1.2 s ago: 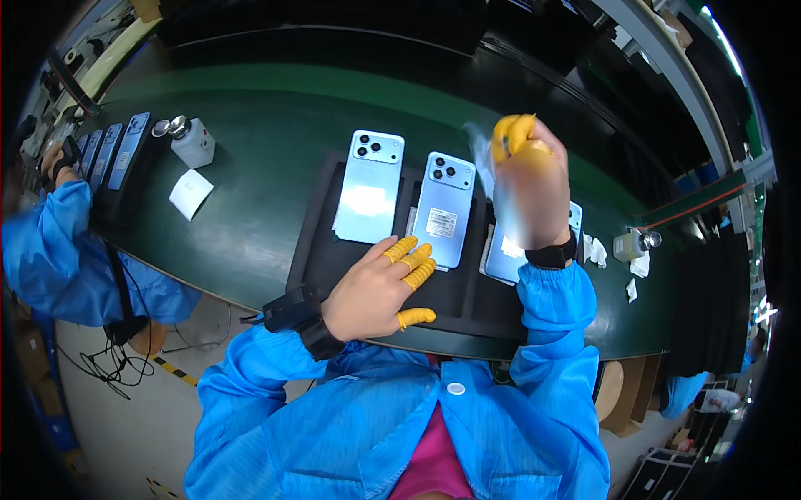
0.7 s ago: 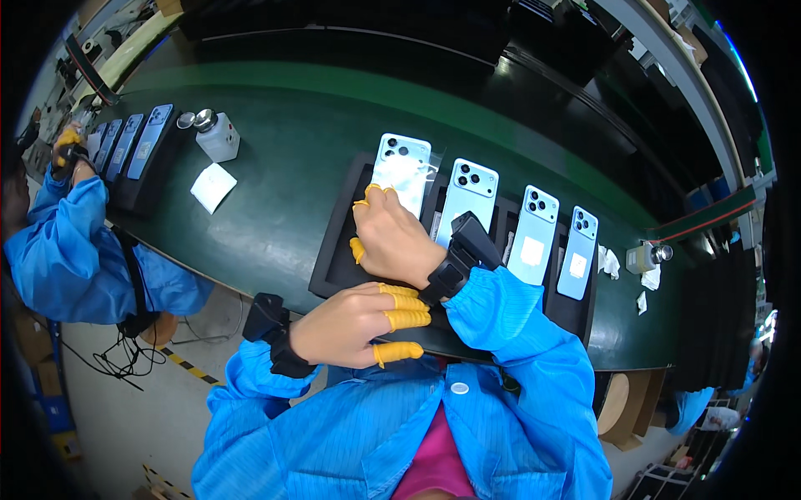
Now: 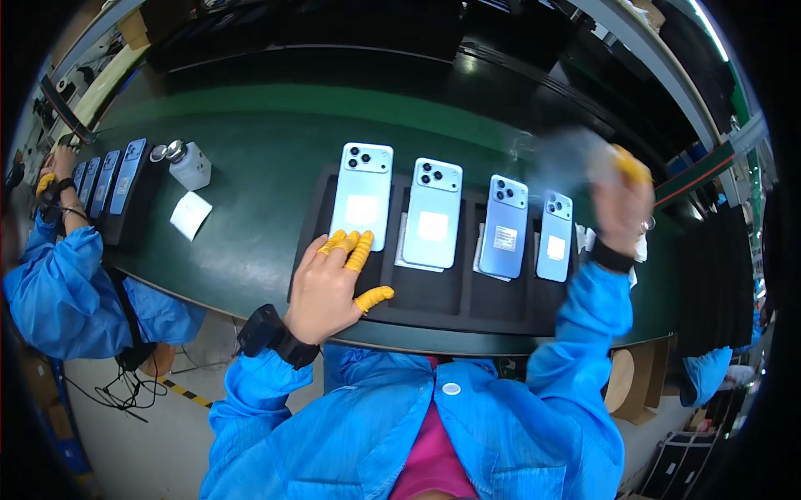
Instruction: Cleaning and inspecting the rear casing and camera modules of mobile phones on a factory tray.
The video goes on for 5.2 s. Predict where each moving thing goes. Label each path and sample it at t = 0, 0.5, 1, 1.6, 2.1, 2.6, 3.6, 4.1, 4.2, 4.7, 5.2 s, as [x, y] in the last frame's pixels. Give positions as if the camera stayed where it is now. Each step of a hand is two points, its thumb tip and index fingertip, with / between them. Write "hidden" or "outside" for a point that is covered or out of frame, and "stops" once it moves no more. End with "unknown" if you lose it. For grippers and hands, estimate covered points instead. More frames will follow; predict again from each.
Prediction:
white cleaning wipe: [589, 239] [589, 239] [589, 239] [599, 235] [643, 237] [639, 231] [544, 218] [564, 245] [559, 231] [523, 218] [526, 205]
left hand: [382, 290]/[368, 236] [350, 270]/[343, 233] [334, 235]/[321, 203] [354, 194]/[356, 152] [515, 216]/[534, 189] [513, 308]/[533, 279] [529, 311]/[535, 279] [524, 313]/[532, 284] [521, 310]/[530, 279] [484, 297]/[497, 271] [460, 295]/[492, 274]
right hand: [630, 169]/[618, 160] [623, 355]/[622, 360] [587, 361]/[589, 368] [607, 243]/[604, 231] [631, 246]/[637, 236] [641, 249]/[640, 239] [556, 247]/[551, 234] [570, 269]/[568, 260] [565, 257]/[562, 244] [533, 246]/[528, 233] [535, 228]/[533, 215]

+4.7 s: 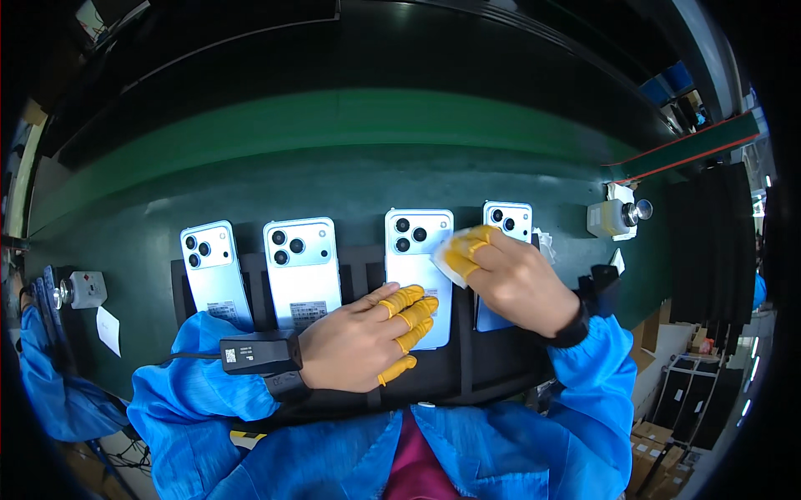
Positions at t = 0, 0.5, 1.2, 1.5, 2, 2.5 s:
white cleaning wipe: [451, 260] [449, 242] [500, 242] [460, 214] [520, 246] [304, 226]
left hand: [408, 364]/[424, 325] [381, 359]/[422, 325] [462, 362]/[487, 316] [464, 359]/[484, 316] [448, 374]/[471, 328] [341, 368]/[348, 321]
right hand: [474, 285]/[465, 270] [475, 261]/[469, 246] [525, 267]/[524, 261] [506, 251]/[502, 241] [557, 268]/[552, 261] [309, 250]/[297, 242]

